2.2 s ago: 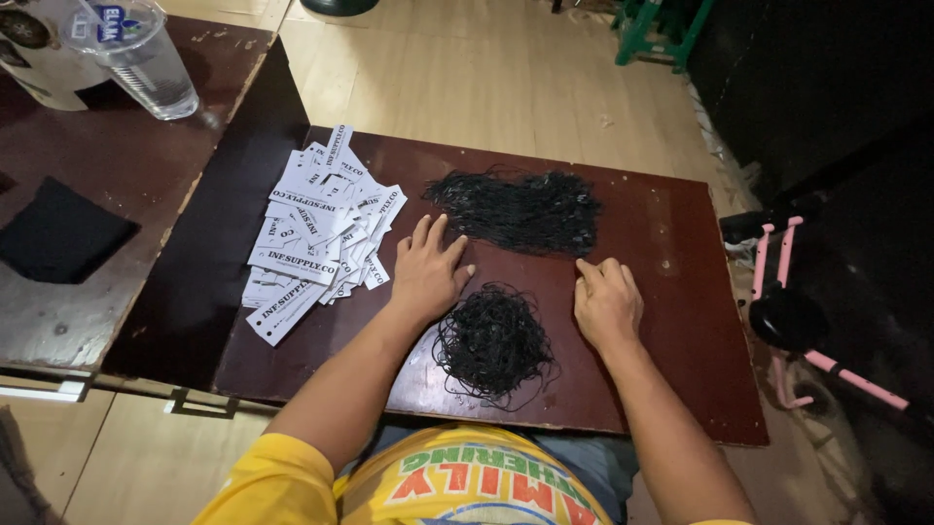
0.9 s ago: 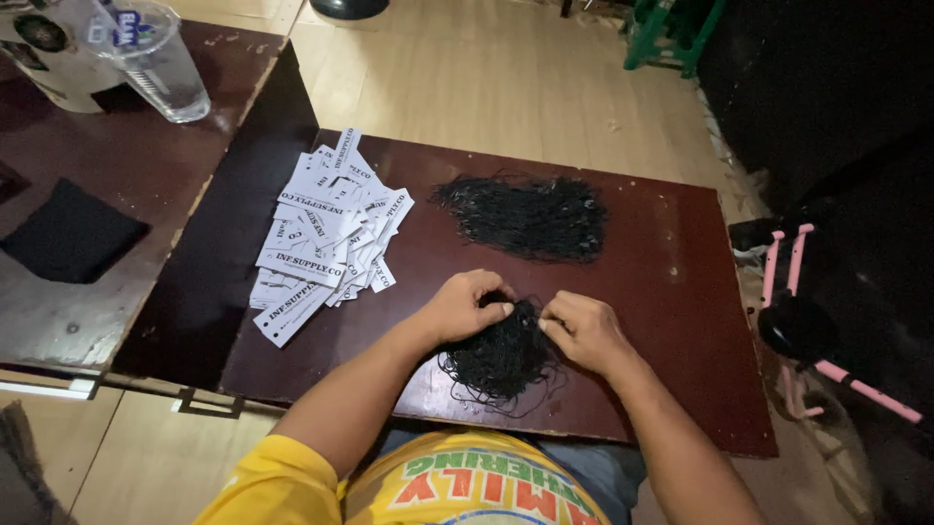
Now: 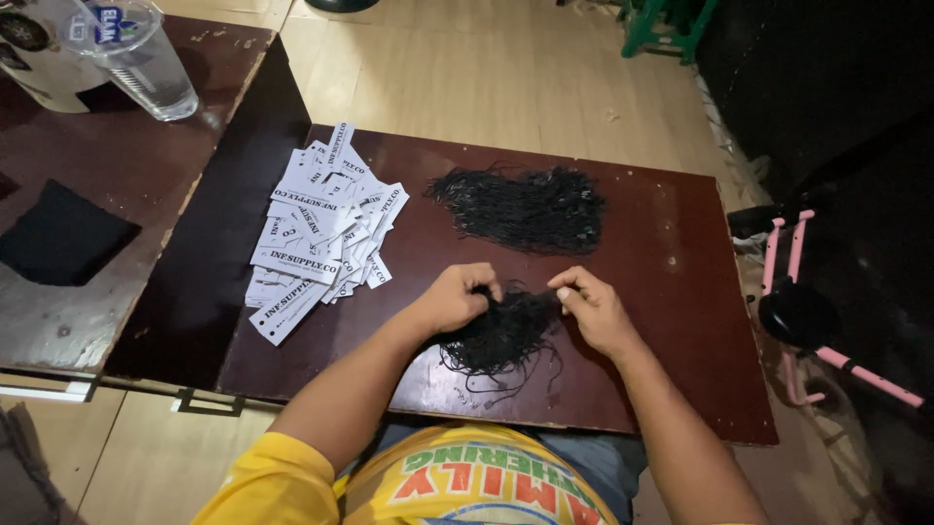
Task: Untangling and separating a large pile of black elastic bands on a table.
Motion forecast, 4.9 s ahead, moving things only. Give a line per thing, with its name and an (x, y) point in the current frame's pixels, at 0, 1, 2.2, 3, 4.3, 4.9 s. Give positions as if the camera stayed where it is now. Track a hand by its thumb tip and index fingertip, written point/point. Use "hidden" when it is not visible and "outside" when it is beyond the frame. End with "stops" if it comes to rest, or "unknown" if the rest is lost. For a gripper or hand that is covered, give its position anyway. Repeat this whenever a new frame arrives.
single black elastic band: hidden (549, 304) (543, 295) (541, 298) (548, 293) (538, 259)
left hand: (488, 302)/(500, 299) (510, 327)/(504, 320) (532, 292)/(534, 297) (532, 301)/(539, 300) (537, 299)/(535, 258) (493, 258)/(492, 255)
right hand: (565, 290)/(551, 281) (570, 285)/(568, 283) (559, 285)/(551, 286) (552, 294)/(548, 292) (559, 288)/(561, 291) (596, 268)/(598, 272)

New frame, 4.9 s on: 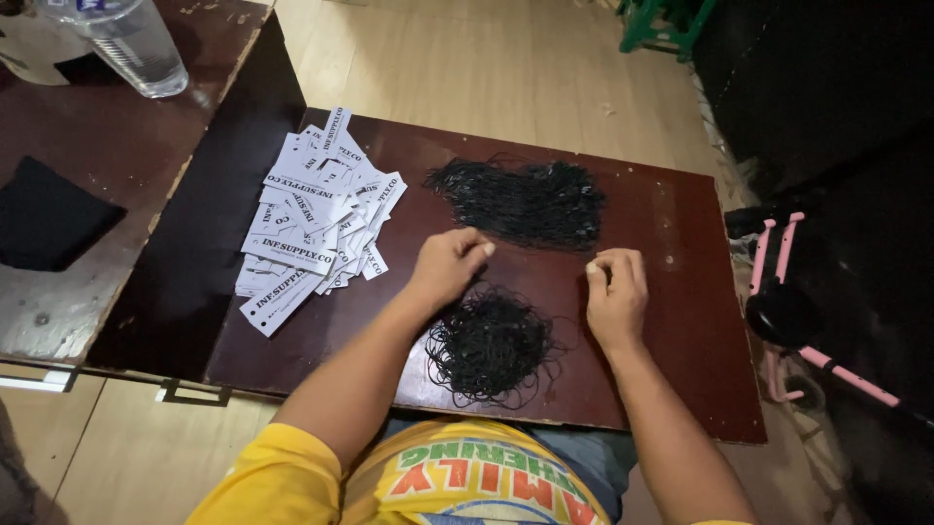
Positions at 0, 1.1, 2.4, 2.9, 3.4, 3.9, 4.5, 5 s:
left hand: (491, 251)/(490, 248) (471, 262)/(468, 259) (516, 317)/(501, 302) (503, 289)/(511, 279) (507, 287)/(512, 274) (504, 285)/(511, 275) (512, 311)/(516, 300) (514, 302)/(517, 291)
right hand: (595, 264)/(597, 268) (584, 278)/(576, 271) (536, 308)/(535, 304) (546, 295)/(540, 295) (514, 311)/(510, 305) (520, 311)/(521, 300) (544, 297)/(544, 303) (544, 298)/(542, 297)

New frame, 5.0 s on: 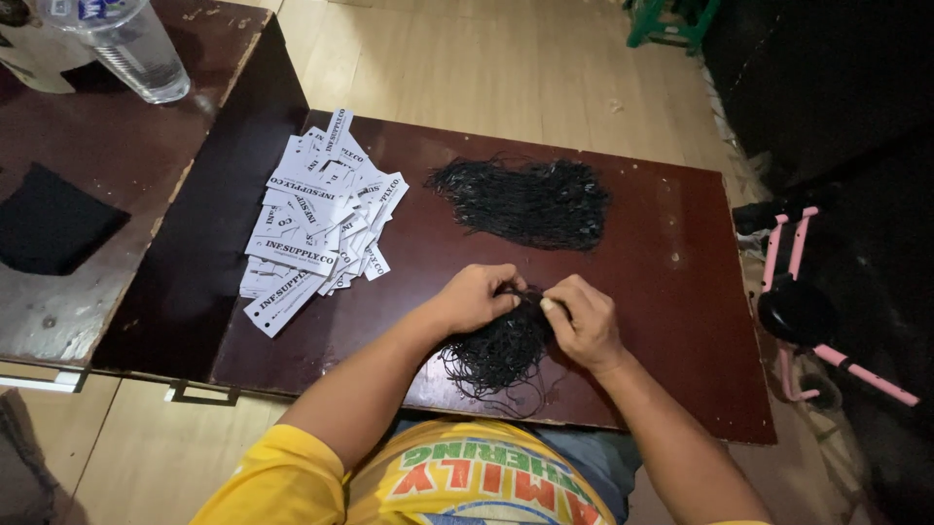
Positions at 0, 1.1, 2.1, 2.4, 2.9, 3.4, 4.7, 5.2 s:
left hand: (516, 301)/(520, 290) (518, 297)/(522, 294) (530, 300)/(524, 297) (529, 296)/(523, 297) (525, 303)/(512, 299) (519, 303)/(519, 297) (518, 291)/(514, 283) (535, 328)/(530, 303)
right hand: (546, 297)/(544, 296) (549, 292)/(540, 287) (542, 294)/(542, 288) (535, 297)/(534, 295) (565, 280)/(564, 278) (558, 291)/(551, 285) (554, 295)/(553, 294) (560, 286)/(555, 281)

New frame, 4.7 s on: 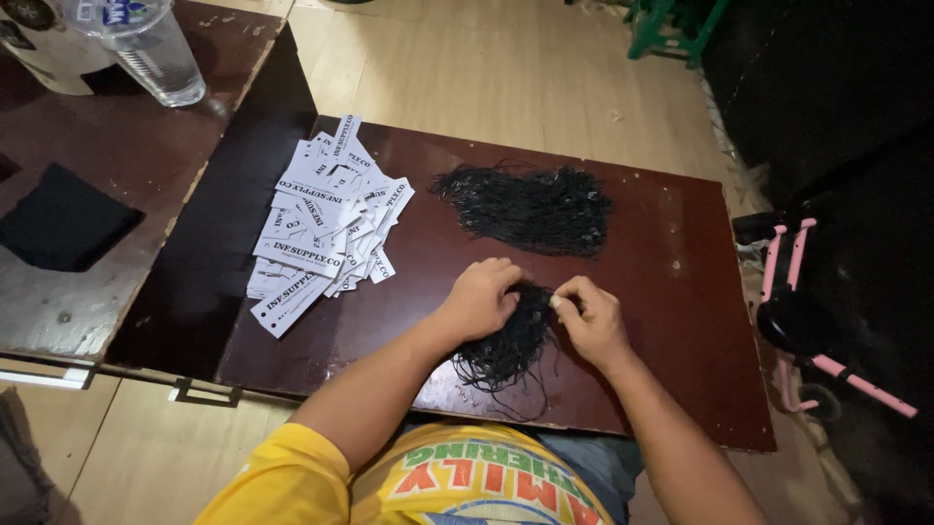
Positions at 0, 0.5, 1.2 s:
left hand: (520, 296)/(517, 288) (537, 333)/(533, 308) (536, 304)/(531, 306)
right hand: (556, 300)/(555, 299) (563, 292)/(558, 287) (569, 284)/(565, 276)

